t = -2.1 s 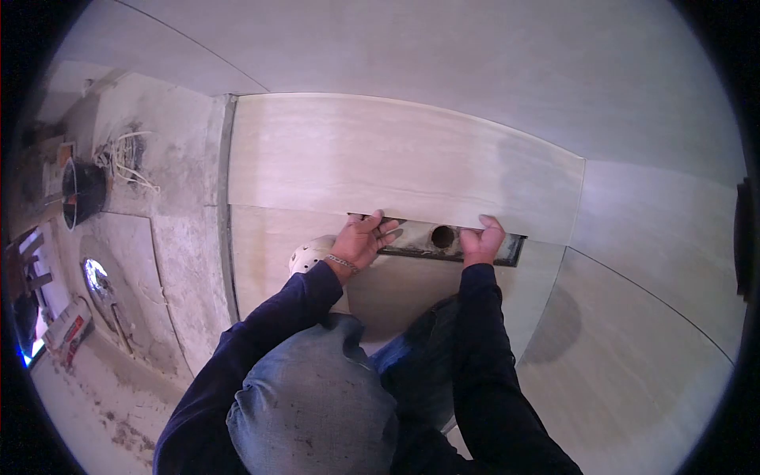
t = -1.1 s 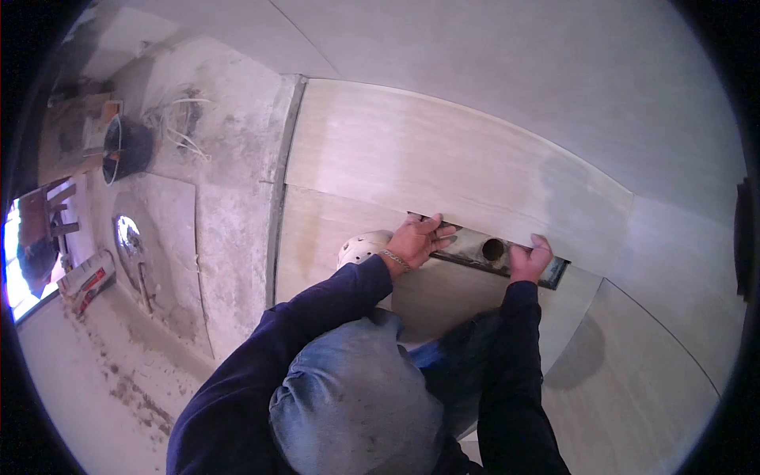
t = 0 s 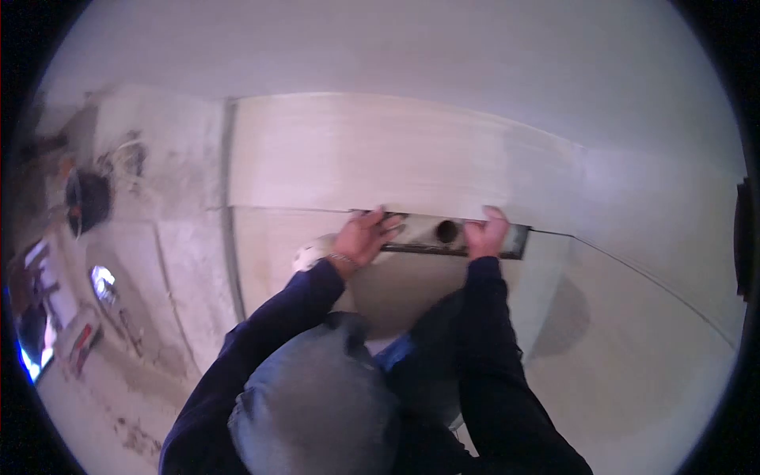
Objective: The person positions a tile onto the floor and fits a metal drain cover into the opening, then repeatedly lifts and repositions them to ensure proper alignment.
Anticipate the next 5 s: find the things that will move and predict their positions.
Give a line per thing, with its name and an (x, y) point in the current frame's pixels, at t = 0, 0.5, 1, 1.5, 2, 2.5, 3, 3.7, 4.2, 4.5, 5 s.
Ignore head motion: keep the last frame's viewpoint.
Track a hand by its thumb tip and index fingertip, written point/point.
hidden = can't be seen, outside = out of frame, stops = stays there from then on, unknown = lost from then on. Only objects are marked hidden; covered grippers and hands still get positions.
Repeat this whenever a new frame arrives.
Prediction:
large beige notched tile: (410, 157) (390, 153) (386, 150) (378, 156) (386, 158) (402, 158) (408, 159) (421, 159) (424, 160) (422, 162) (399, 158)
right hand: (481, 206)/(481, 197) (489, 201)/(490, 191) (476, 230)/(471, 228) (459, 306)/(474, 288) (460, 302)/(475, 285) stops

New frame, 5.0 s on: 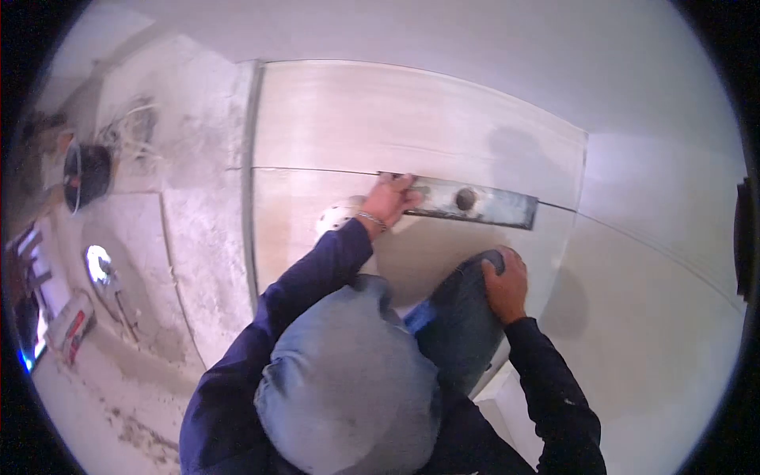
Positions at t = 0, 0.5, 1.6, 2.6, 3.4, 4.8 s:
large beige notched tile: (427, 125) (405, 121) (431, 125) (437, 129) (440, 129) (416, 123)
right hand: (489, 261)/(501, 246) (486, 261)/(499, 245) (489, 261)/(502, 245) (490, 261)/(504, 245) (525, 196)/(516, 195) (503, 180)/(503, 170)

